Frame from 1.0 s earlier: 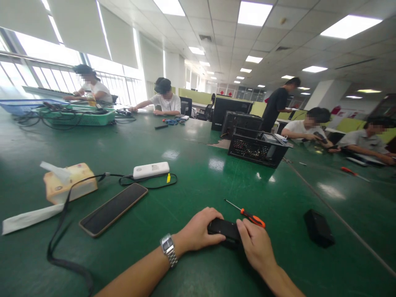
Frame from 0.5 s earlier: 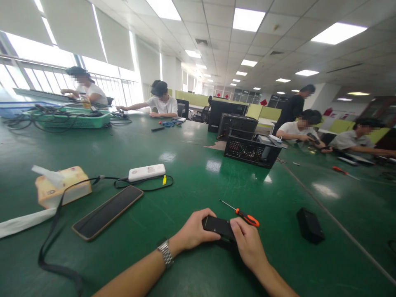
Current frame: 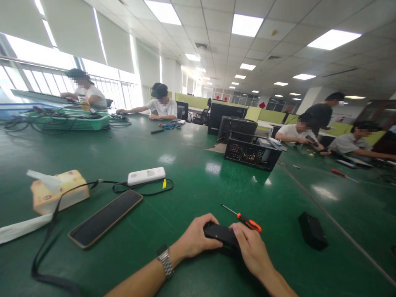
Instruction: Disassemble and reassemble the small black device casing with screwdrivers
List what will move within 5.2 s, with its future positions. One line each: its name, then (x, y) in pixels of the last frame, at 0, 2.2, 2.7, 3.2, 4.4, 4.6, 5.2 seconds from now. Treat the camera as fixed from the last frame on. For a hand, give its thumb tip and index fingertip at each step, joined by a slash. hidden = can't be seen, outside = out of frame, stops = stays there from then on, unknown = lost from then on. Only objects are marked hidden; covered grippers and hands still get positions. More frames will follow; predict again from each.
small black device casing: (222, 236) (316, 222) (316, 222) (316, 220) hidden hidden (330, 233)
small black device casing: (313, 230) (313, 230) (313, 230) (313, 230) (317, 231) (322, 236) (228, 246)
left hand: (220, 247)/(218, 231) (215, 219)/(215, 214) (214, 220)/(215, 215) (215, 220)/(215, 217) (215, 223)/(215, 220) (215, 223)/(215, 220) (219, 254)/(220, 217)
right hand: (234, 227)/(231, 239) (322, 218)/(319, 218) (321, 221)/(318, 218) (320, 220)/(316, 216) (322, 225)/(315, 214) (315, 220)/(320, 221) (234, 243)/(227, 230)

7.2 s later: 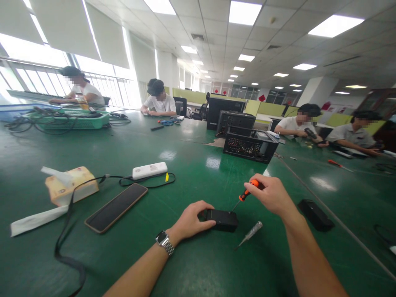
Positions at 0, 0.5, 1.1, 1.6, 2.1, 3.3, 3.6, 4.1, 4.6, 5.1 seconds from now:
right hand: (246, 184)/(252, 191) (245, 187)/(245, 190) (249, 187)/(244, 176) (249, 189)/(241, 181) (249, 181)/(246, 184) (247, 191)/(257, 198) (248, 192)/(256, 198) (250, 185)/(254, 192) (250, 186)/(254, 194) (254, 188)/(257, 196)

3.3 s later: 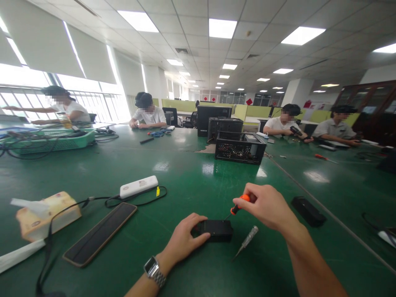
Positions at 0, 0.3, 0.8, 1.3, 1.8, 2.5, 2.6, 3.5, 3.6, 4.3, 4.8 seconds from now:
orange-handled screwdriver: (239, 205) (240, 205) (237, 197) (239, 200) (242, 202) (237, 201) (234, 203) (234, 203) (234, 203) (231, 206) (229, 209)
right hand: (236, 198)/(246, 203) (237, 198)/(246, 204) (238, 191)/(244, 198) (239, 192)/(244, 200) (243, 194)/(247, 201) (235, 196)/(240, 200) (230, 196)/(236, 201) (230, 195)/(235, 202) (230, 195)/(235, 202) (232, 199)/(234, 198) (229, 201)/(231, 201)

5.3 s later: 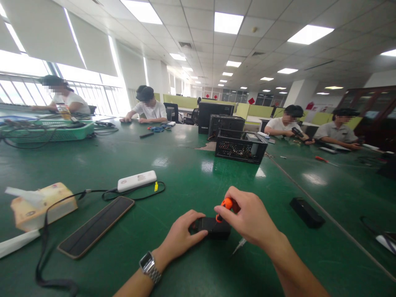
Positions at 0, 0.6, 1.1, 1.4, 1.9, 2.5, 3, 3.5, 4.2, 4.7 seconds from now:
orange-handled screwdriver: (223, 211) (221, 210) (222, 210) (222, 209) (222, 208) (225, 210) (226, 211) (229, 212) (229, 212) (232, 214)
right hand: (218, 207)/(231, 210) (217, 204)/(216, 197) (220, 202)/(217, 198) (220, 201)/(217, 197) (220, 201)/(217, 197) (227, 203)/(218, 197) (226, 203)/(219, 195) (233, 203)/(225, 205) (226, 204)/(225, 206) (233, 208)/(228, 211)

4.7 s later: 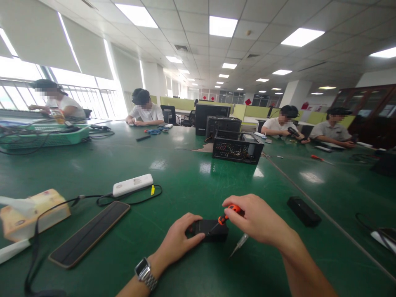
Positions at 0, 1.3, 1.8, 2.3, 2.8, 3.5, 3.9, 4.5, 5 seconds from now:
small black device casing: (210, 230) (209, 230) (210, 231) (210, 231) (210, 230) (203, 227) (204, 229) (200, 231) (200, 231)
orange-handled screwdriver: (226, 216) (226, 216) (227, 217) (228, 217) (229, 214) (224, 206) (224, 209) stops
clear-handled tester screwdriver: (241, 241) (241, 241) (241, 241) (241, 241) (241, 241) (241, 241) (243, 245) (238, 228) (234, 226)
right hand: (229, 209)/(224, 213) (228, 208)/(228, 217) (228, 209)/(229, 220) (231, 212)/(230, 218) (236, 210)/(232, 214) (229, 210)/(226, 202) (255, 246)/(249, 239) (247, 230)/(247, 231) (245, 223)/(242, 226)

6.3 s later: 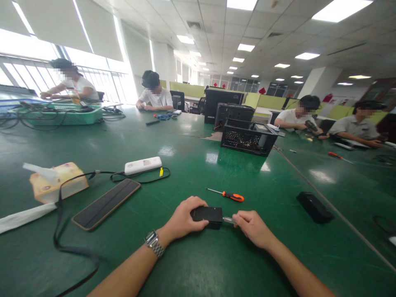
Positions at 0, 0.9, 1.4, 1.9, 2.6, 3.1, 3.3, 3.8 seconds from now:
small black device casing: (207, 217) (207, 217) (207, 218) (208, 218) (207, 214) (208, 217) (210, 217) (223, 208)
clear-handled tester screwdriver: (230, 220) (232, 220) (231, 222) (233, 219) (223, 221) (239, 220) (231, 218) hidden
left hand: (206, 223)/(208, 210) (205, 223)/(207, 211) (204, 223)/(207, 210) (205, 223)/(208, 211) (207, 224)/(206, 209) (207, 224)/(207, 210) (209, 225)/(209, 210) (210, 222)/(204, 190)
right hand: (232, 216)/(238, 231) (237, 212)/(236, 216) (232, 214)/(237, 225) (231, 220)/(232, 223) (225, 222)/(226, 230) (245, 225)/(248, 228) (231, 222)/(230, 204) (227, 216)/(221, 199)

